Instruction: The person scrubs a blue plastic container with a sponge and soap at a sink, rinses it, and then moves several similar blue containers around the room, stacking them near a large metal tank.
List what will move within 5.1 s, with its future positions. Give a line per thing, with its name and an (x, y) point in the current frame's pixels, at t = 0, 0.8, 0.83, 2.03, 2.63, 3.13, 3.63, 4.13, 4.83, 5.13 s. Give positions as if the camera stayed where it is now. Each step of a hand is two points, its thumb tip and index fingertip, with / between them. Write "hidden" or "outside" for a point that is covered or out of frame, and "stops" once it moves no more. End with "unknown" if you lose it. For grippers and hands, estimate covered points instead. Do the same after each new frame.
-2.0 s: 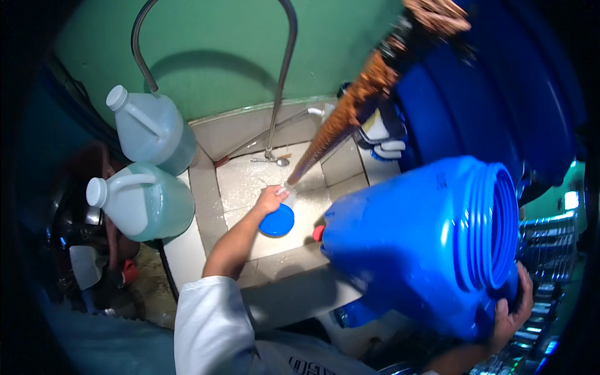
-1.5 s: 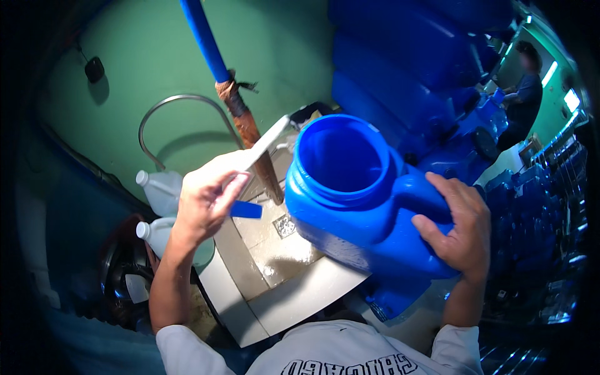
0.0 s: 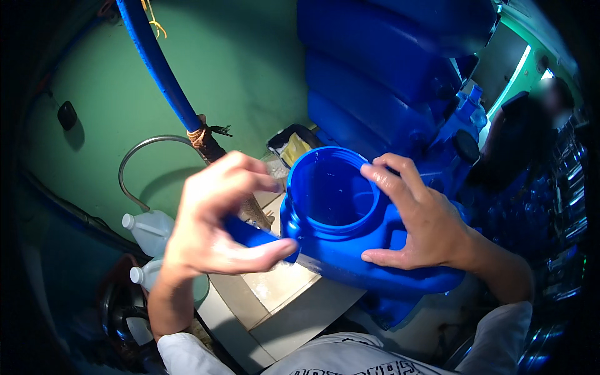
blue plastic water container with red tap: (370, 230) (342, 245) (341, 245) (358, 233) (357, 237) (347, 258) (360, 244) (417, 252) (528, 261) (536, 301)
bright blue screw lid: (258, 236) (315, 184) (315, 182) (320, 191) (317, 207) (367, 206) (324, 217) (450, 211) (543, 207) (550, 258)
left hand: (285, 251)/(278, 195) (324, 146)/(306, 137) (323, 146)/(306, 139) (298, 258)/(295, 257) (298, 271)/(298, 270) (314, 279)/(318, 274) (303, 279)/(309, 272) (302, 266)/(304, 261) (375, 278)/(377, 261) (376, 279)/(378, 261)
right hand: (370, 255)/(368, 172) (380, 214)/(377, 176) (380, 210)/(376, 175) (396, 223)/(390, 186) (394, 233)/(394, 193) (428, 246)/(421, 203) (412, 237)/(406, 199) (466, 246)/(466, 223) (568, 256)/(569, 247) unknown

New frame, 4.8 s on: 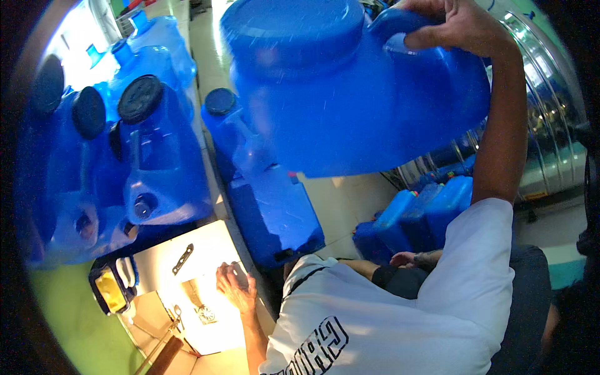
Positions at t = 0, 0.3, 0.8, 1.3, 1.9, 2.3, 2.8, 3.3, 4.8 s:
blue plastic water container with red tap: (352, 96) (419, 95) (414, 142) (382, 174) (362, 192) (367, 192) (404, 176) hidden hidden
bright blue screw lid: (291, 23) (385, 52) (452, 92) (414, 144) (386, 178) (388, 181) hidden hidden hidden
blue plastic water container with red tap: (236, 139) (236, 139) (236, 139) (236, 139) (236, 139) (239, 136) (280, 222) outside (208, 368)
dark blue screw lid: (220, 102) (220, 102) (220, 102) (220, 102) (220, 102) (220, 101) (283, 140) outside (174, 361)
black-handled knife: (183, 260) (183, 260) (183, 260) (183, 260) (183, 260) (183, 260) (183, 260) hidden (173, 338)
green plastic seal ring: hidden hidden hidden (221, 104) (221, 104) (220, 106) (283, 144) outside (176, 359)
left hand: (249, 274)/(233, 265) (251, 275)/(233, 265) (251, 271)/(233, 263) (249, 273)/(230, 265) (239, 281)/(221, 273) (238, 138)/(219, 142) (284, 248)/(253, 244) outside (225, 361)/(222, 368)
right hand: (421, 35)/(408, 18) (457, 40)/(456, 34) (452, 122)/(454, 133) (403, 168)/(404, 171) (370, 193)/(374, 195) (373, 189)/(385, 193) (315, 99)/(300, 92) (185, 257)/(176, 258) (185, 334)/(172, 331)

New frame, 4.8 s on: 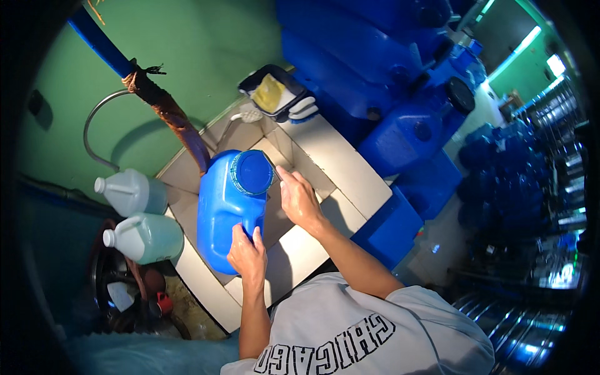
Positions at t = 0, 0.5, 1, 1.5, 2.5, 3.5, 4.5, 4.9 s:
blue plastic water container with red tap: (232, 211) (236, 211) (238, 216) (247, 226) (240, 237) (245, 232) (248, 219) (242, 189)
dark blue screw lid: (253, 172) (261, 176) (257, 190) (278, 221) (267, 220) (270, 213) (262, 195) (250, 160)
black-handled knife: (276, 169) (333, 148) (340, 153) stops
green plastic seal ring: (251, 174) (260, 179) (258, 186) (278, 196) (276, 178) (252, 179) (231, 163) (231, 163)
blue hose with brown cloth-wrapped end: (171, 112) (171, 112) (171, 112) (171, 112) (171, 112) (171, 112) (171, 112) (180, 126)
left hand: (255, 228)/(242, 227) (256, 235)/(240, 231) (245, 242)/(231, 235) (248, 259)/(236, 248) (243, 258)/(227, 251) (259, 245)/(245, 241) (249, 227)/(236, 221) (241, 187)/(233, 178)
right hand: (284, 182)/(280, 166) (341, 162)/(339, 149) (273, 173)/(273, 172) (288, 182)/(289, 177) (279, 132)/(288, 107) (258, 205)/(262, 200) (277, 189)/(285, 171) (204, 203)/(215, 190)

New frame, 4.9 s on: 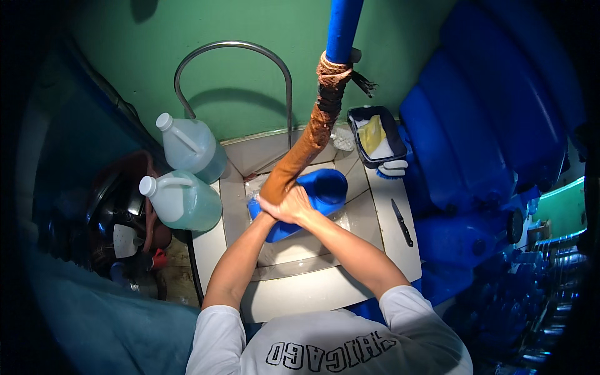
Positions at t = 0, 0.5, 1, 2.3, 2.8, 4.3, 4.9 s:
blue plastic water container with red tap: (298, 203) (290, 212) (291, 215) (296, 235) (288, 237) (293, 248) (293, 249)
dark blue screw lid: (328, 187) (325, 195) (323, 195) (330, 218) (347, 196) (305, 211) (305, 211)
blue hose with brown cloth-wrapped end: (314, 136) (337, 117) (330, 126) (322, 129) stops
yellow sponge: (371, 134) (371, 134) (371, 134) (371, 134) (369, 135) (326, 237) (337, 233)
left hand: (302, 204)/(296, 190) (290, 218)/(283, 202) (289, 217)/(281, 202) (297, 242)/(290, 228) (287, 248)/(281, 234) (291, 263)/(288, 244) (293, 266)/(291, 250)
right hand: (263, 201)/(276, 192) (324, 168)/(327, 164) (303, 167)/(312, 169) (331, 237)/(318, 202) (359, 154)/(368, 131) (316, 257)/(316, 250) (317, 238)/(319, 233)

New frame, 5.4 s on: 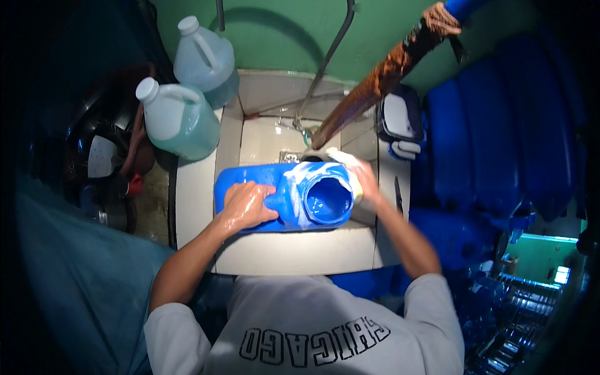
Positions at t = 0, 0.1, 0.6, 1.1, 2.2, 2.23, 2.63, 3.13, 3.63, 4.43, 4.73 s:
blue plastic water container with red tap: (284, 197) (283, 188) (296, 180) (293, 202) (299, 202) (299, 202) (296, 194) (301, 185) (299, 179) (309, 181) (301, 182)
yellow sponge: (349, 172) (353, 183) (361, 175) (272, 178) (360, 174) (362, 176) (358, 167) (376, 169) (394, 106) (382, 157) (388, 163)
left hand: (270, 214)/(269, 196) (273, 207)/(268, 189) (297, 206)/(286, 190) (301, 239)/(297, 230) (280, 242)/(267, 240) (280, 242)/(268, 240) (269, 222)/(259, 211) (243, 189)/(244, 174) (243, 202)/(241, 188) (267, 209)/(265, 198) (283, 200)/(282, 194)
right hand: (342, 170)/(334, 158) (354, 181)/(347, 168) (355, 175)/(356, 165) (278, 182)/(266, 169) (346, 159)/(348, 159) (345, 163)/(348, 161) (343, 172)/(336, 154) (357, 174)/(352, 172) (383, 115)/(391, 98) (370, 147)/(359, 134) (363, 163)/(376, 138)

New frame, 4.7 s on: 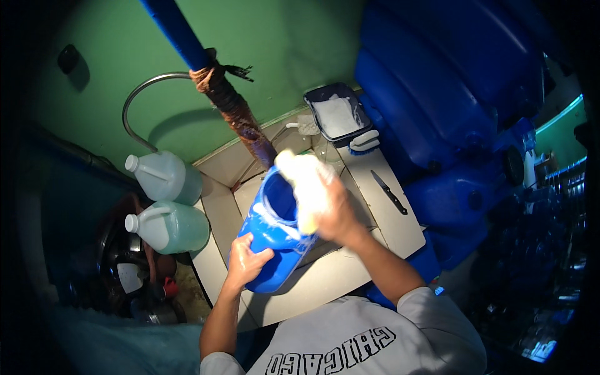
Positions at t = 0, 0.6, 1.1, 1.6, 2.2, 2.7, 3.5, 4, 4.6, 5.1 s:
blue plastic water container with red tap: (277, 230) (299, 218) (353, 242) (361, 244) (370, 242) (365, 237) (360, 229) (356, 218) (364, 222) (355, 262)
yellow sponge: (305, 187) (321, 240) (369, 237) (341, 235) (356, 231) (364, 263) (296, 225) (331, 250) (400, 193) (338, 205)
left hand: (269, 252)/(267, 246) (290, 232)/(289, 235) (357, 237)/(339, 238) (320, 243)/(322, 204) (362, 260)/(369, 219) (359, 274)/(360, 250) (321, 222)/(313, 192) (335, 242)/(329, 233) (355, 234)/(364, 197) (343, 277)/(345, 272)
right hand: (299, 194)/(298, 167) (306, 250)/(319, 229) (360, 268)/(368, 205) (345, 249)/(346, 220) (359, 271)/(357, 212) (363, 268)/(359, 222) (369, 239)/(365, 212) (370, 224)/(368, 199) (401, 191)/(410, 171) (336, 205)/(327, 203)

